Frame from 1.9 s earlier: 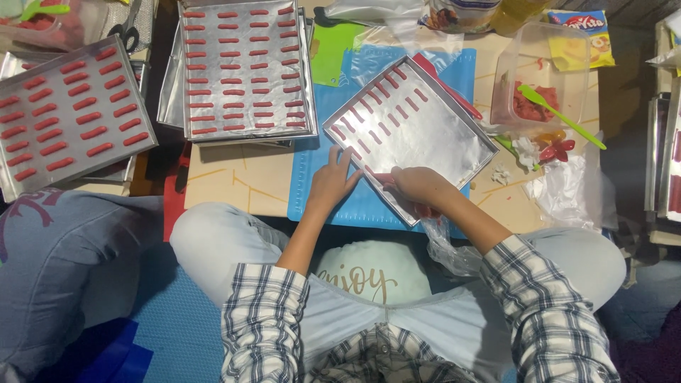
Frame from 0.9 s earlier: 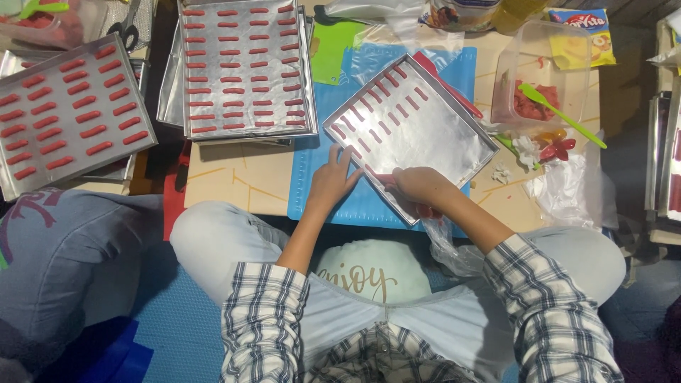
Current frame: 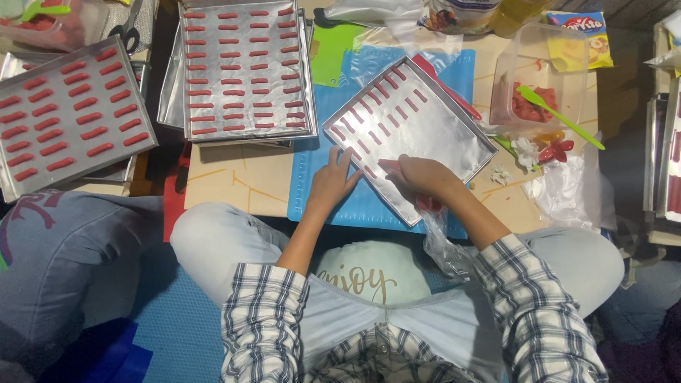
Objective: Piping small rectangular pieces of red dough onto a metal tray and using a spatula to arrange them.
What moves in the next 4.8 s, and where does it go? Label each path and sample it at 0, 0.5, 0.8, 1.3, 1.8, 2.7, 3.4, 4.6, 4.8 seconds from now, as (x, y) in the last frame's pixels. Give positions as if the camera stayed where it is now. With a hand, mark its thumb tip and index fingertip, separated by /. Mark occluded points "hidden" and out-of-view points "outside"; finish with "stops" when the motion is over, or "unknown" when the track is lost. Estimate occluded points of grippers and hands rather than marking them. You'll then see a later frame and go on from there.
right hand: (385, 176)/(404, 177) (384, 176)/(403, 175) (387, 172)/(400, 174) (393, 173)/(401, 175) (396, 175)/(401, 175) (402, 178)/(402, 177) (403, 179)/(402, 180) (395, 185)/(405, 193) (398, 182)/(405, 190)

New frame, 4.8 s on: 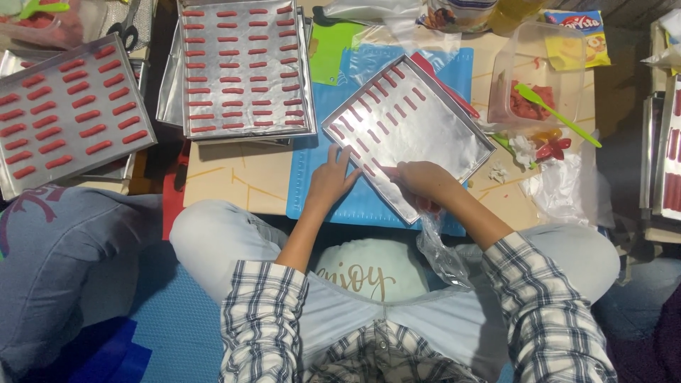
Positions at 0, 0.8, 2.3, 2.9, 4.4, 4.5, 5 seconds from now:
right hand: (399, 180)/(406, 188) (406, 187)/(409, 194) (402, 162)/(410, 162) (404, 162)/(410, 164) (403, 163)/(411, 166) stops

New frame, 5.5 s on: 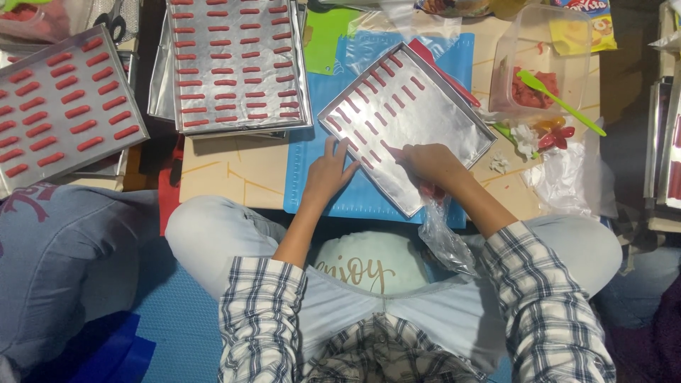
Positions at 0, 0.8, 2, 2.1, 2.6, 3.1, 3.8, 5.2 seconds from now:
clear piping bag of red dough: (430, 190) (432, 192) (438, 187) (438, 185) stops
right hand: (403, 165)/(413, 170) (417, 170)/(411, 168) (412, 159)/(421, 161) (415, 156)/(424, 156) (402, 140)/(418, 144) (404, 144)/(415, 145) (413, 145)/(415, 148) (417, 153)/(417, 152)

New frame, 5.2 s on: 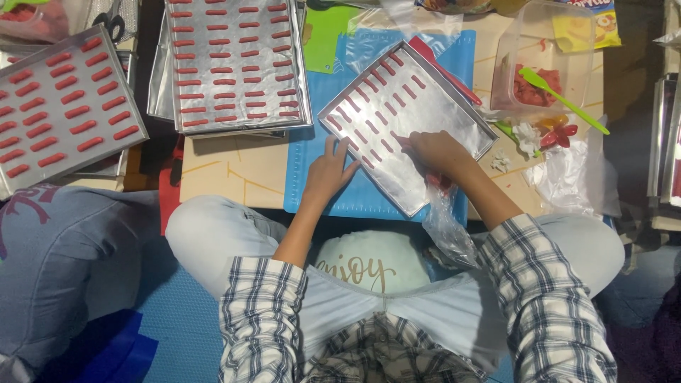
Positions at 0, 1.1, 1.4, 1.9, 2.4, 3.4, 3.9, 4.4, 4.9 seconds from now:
right hand: (417, 152)/(417, 152) (425, 157)/(421, 156) (424, 156)/(421, 157) (424, 156)/(424, 157) (414, 127)/(426, 131) (405, 134)/(419, 138) (405, 134)/(420, 140) (408, 137)/(422, 144) (414, 139)/(422, 143)

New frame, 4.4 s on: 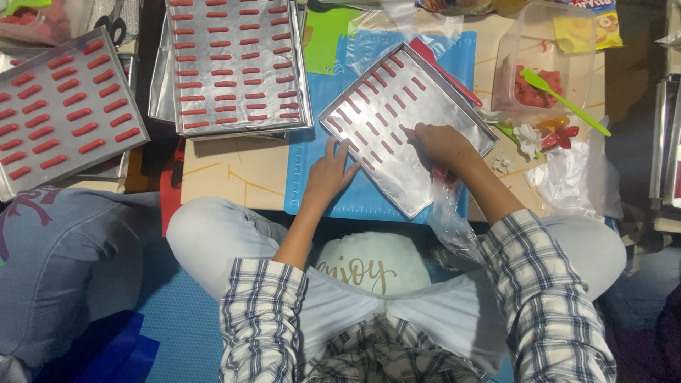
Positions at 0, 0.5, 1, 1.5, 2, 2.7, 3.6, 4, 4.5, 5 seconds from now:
right hand: (409, 139)/(424, 146) (416, 141)/(423, 145) (424, 146)/(425, 147) (430, 149)/(426, 149) (433, 151)/(427, 151) (431, 146)/(428, 153) (416, 123)/(430, 126) (414, 128)/(428, 131) stops

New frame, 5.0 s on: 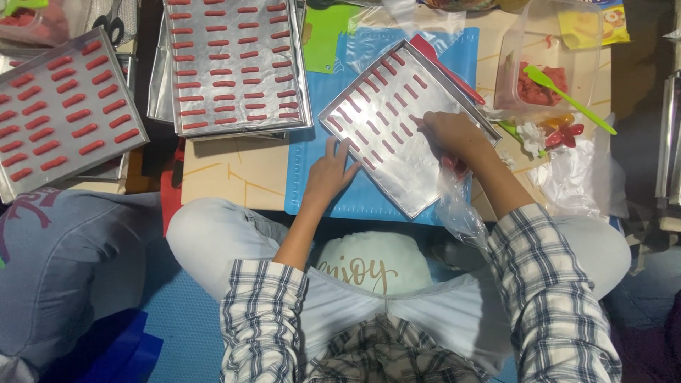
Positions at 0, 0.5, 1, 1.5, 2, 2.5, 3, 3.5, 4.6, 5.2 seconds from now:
right hand: (414, 128)/(430, 132) (421, 127)/(432, 135) (431, 130)/(432, 139) (437, 132)/(432, 141) (438, 133)/(441, 142) (455, 120)/(453, 110) (435, 111)/(439, 114) (431, 116)/(437, 118) (434, 116)/(439, 120) (447, 122)/(442, 127)

